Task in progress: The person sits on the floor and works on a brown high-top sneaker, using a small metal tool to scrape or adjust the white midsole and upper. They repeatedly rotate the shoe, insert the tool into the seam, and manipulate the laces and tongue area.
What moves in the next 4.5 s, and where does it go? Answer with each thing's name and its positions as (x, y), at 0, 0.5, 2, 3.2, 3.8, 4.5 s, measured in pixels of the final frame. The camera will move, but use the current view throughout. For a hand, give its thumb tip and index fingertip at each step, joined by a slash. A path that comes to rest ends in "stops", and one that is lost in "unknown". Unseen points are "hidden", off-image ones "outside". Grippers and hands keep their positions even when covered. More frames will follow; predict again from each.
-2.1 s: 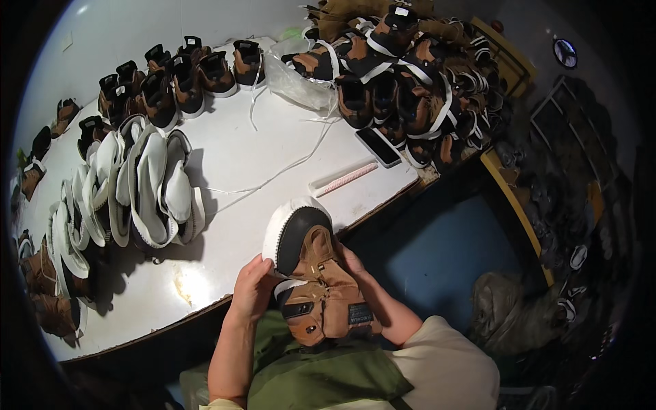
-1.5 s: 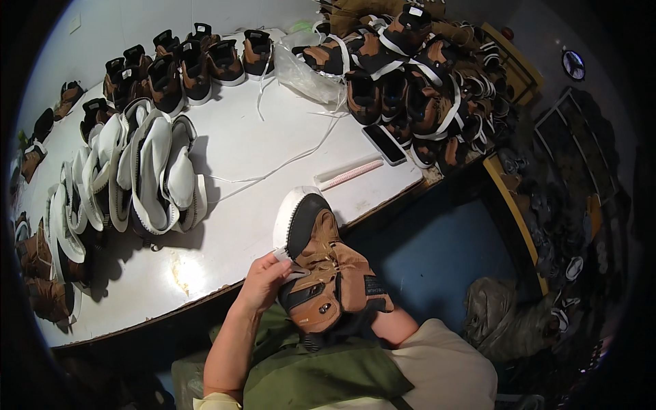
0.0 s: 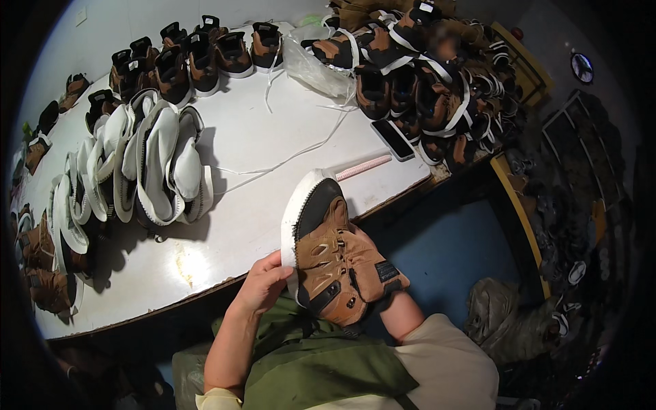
brown high-top sneaker upper: (330, 254) (329, 254) (331, 258) (273, 224) (268, 211) (272, 209)
left hand: (289, 265)/(303, 253) (281, 253)/(296, 252) (282, 252)/(300, 248) (232, 223)/(243, 219) (232, 210)/(231, 206) (188, 194)/(187, 183)
right hand: (340, 228)/(327, 221) (341, 220)/(325, 218) (338, 231)/(321, 227) (328, 206)/(327, 199) (307, 205)/(302, 195) (299, 215)/(300, 207)

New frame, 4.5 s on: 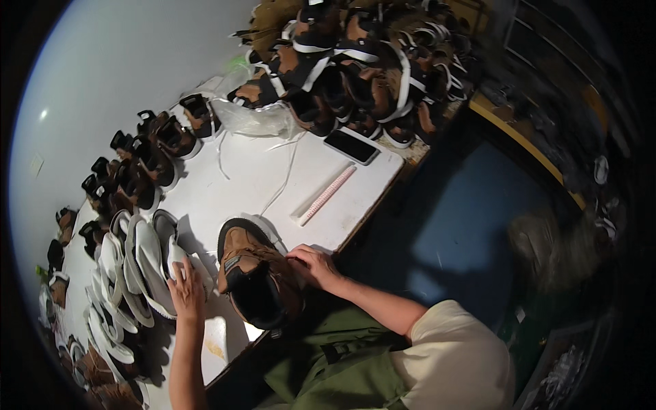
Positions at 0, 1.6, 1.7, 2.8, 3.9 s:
brown high-top sneaker upper: (256, 275) (254, 275) (254, 274) (259, 289) (259, 289)
small metal thread snips: hidden hidden hidden (110, 340) (122, 325)
stack of white-lined shoe uppers: (138, 277) (126, 267) (124, 271) (137, 274) (155, 253)
left hand: (195, 279)/(191, 270) (135, 254)/(131, 249) (144, 255)/(139, 248) (110, 318)/(99, 310) (123, 337)/(121, 339)
right hand: (291, 262)/(289, 255) (304, 259)/(300, 255) (304, 258)/(300, 254) (165, 198)/(176, 197) (168, 199)/(195, 181)

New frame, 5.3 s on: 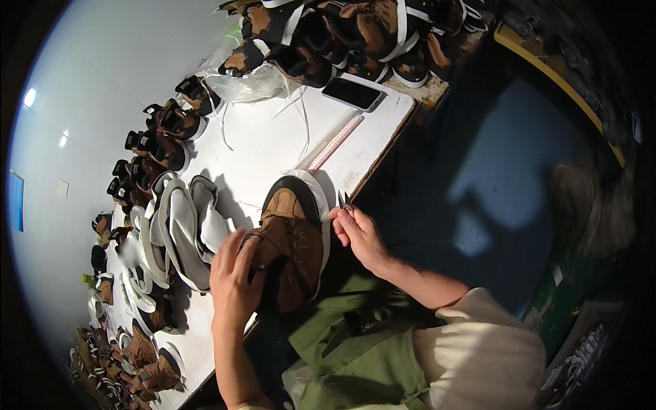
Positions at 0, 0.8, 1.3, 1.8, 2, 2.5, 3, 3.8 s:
brown high-top sneaker upper: (290, 243) (267, 267) (268, 263) (268, 264) (265, 263) (262, 268) stops
small metal thread snips: (344, 204) (293, 242) (279, 229) (270, 231) (274, 230) (277, 242) stops
left hand: (253, 273)/(243, 246) (256, 311)/(232, 312) (266, 309)/(244, 310) (271, 309)/(246, 310) (262, 333)/(243, 315) (247, 294)/(234, 289) (247, 291)/(240, 289) (247, 290)/(240, 289)
right hand: (339, 215)/(327, 226) (276, 254)/(284, 256) (271, 246)/(275, 248) (264, 247)/(269, 247) (268, 245)/(271, 248) (268, 259)/(269, 258) (266, 258)/(271, 260) (268, 258)/(265, 255)

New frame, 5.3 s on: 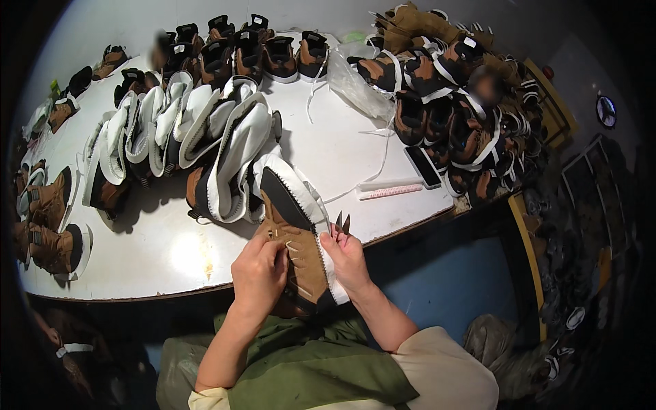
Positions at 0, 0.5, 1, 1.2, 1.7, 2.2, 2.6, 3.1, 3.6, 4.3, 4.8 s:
brown high-top sneaker upper: (298, 238) (298, 240) (300, 238) (301, 238) (306, 240) (313, 242) (329, 233) (339, 243) (338, 249) (346, 255) (343, 255)
small metal thread snips: (341, 225) (347, 219) (351, 216) (351, 216) (366, 233) (370, 239) (385, 228) (394, 231) (388, 233) (381, 242) (370, 240)
left hand: (283, 251)/(279, 248) (222, 315)/(218, 315) (230, 330)/(231, 328) (253, 314)/(254, 302) (288, 287)/(287, 272) (295, 288)/(292, 271) (329, 313)/(314, 287) (277, 308)/(278, 310) (303, 300)/(296, 295) (296, 258)/(298, 243) (297, 244)/(301, 234)
right hand: (321, 236)/(315, 233) (329, 226)/(324, 229) (334, 223)/(329, 227) (336, 222)/(331, 226) (348, 238)/(343, 245) (347, 256)/(343, 248) (359, 242)/(356, 229) (372, 246)/(364, 230) (370, 245)/(360, 236) (367, 250)/(353, 242) (358, 246)/(345, 241)

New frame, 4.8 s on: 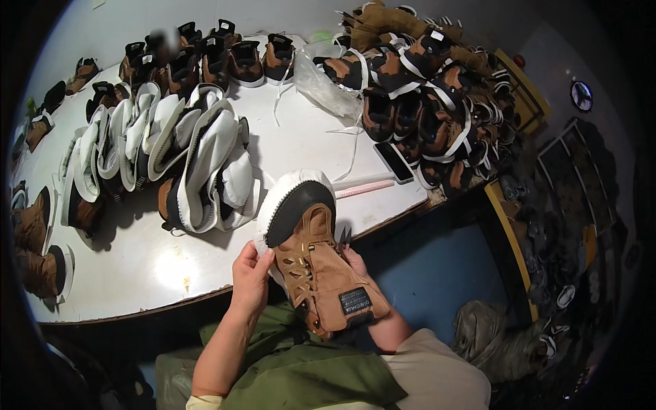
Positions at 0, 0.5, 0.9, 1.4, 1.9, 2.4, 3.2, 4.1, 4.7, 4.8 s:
brown high-top sneaker upper: (318, 256) (291, 242) (290, 251) (291, 253) (293, 255) (295, 257) (291, 255) (323, 256) (328, 250) (326, 248)
small metal thread snips: (344, 239) (303, 199) (257, 206) (251, 222) (247, 227) (251, 215) (258, 194) (335, 196) (360, 195) (376, 212)
left hand: (269, 248)/(273, 239) (251, 233)/(253, 226) (240, 241)/(230, 228) (242, 236)/(240, 233) (240, 236)/(239, 235) (242, 235)/(240, 233) (257, 330)/(253, 330) (297, 261)/(290, 233) (308, 237)/(273, 214) (303, 237)/(276, 216)
right hand: (334, 246)/(320, 242) (297, 196)/(287, 199) (256, 211)/(256, 206) (258, 230)/(255, 213) (259, 227)/(257, 224) (259, 228)/(260, 227) (262, 201)/(258, 189) (314, 203)/(311, 199) (368, 188)/(341, 192) (375, 222)/(348, 210)

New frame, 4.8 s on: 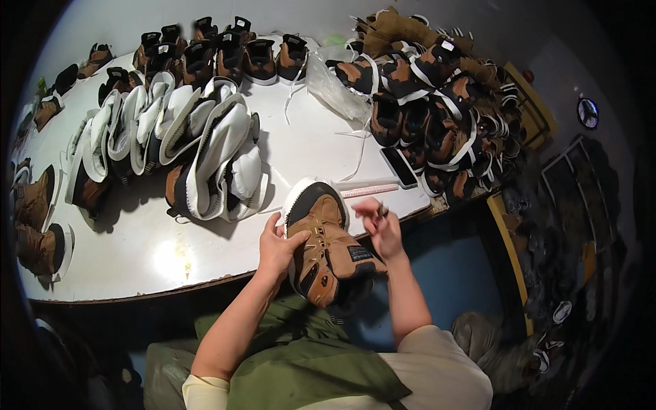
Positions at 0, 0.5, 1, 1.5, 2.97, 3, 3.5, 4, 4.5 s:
brown high-top sneaker upper: (328, 246) (317, 264) (321, 261) (320, 261) (321, 231) (321, 232) (322, 225) (330, 224) (323, 215)
small metal thread snips: (380, 211) (387, 251) (392, 242) (392, 243) (392, 211) (391, 210) (389, 186) (393, 183) (384, 185)
left hand: (306, 233)/(281, 212) (288, 231)/(295, 225) (283, 247)/(302, 247) (281, 249)/(302, 249) (281, 255)/(298, 244) (282, 255)/(298, 244) (275, 247)/(292, 236) (278, 243)/(296, 231) (272, 239)/(288, 227)
right hand: (379, 221)/(353, 208) (361, 251)/(363, 233) (362, 246)/(365, 229) (363, 247)/(365, 231) (362, 218)/(366, 204) (362, 216)/(365, 202) (360, 197)/(360, 187) (362, 193)/(363, 185) (356, 194)/(359, 183)

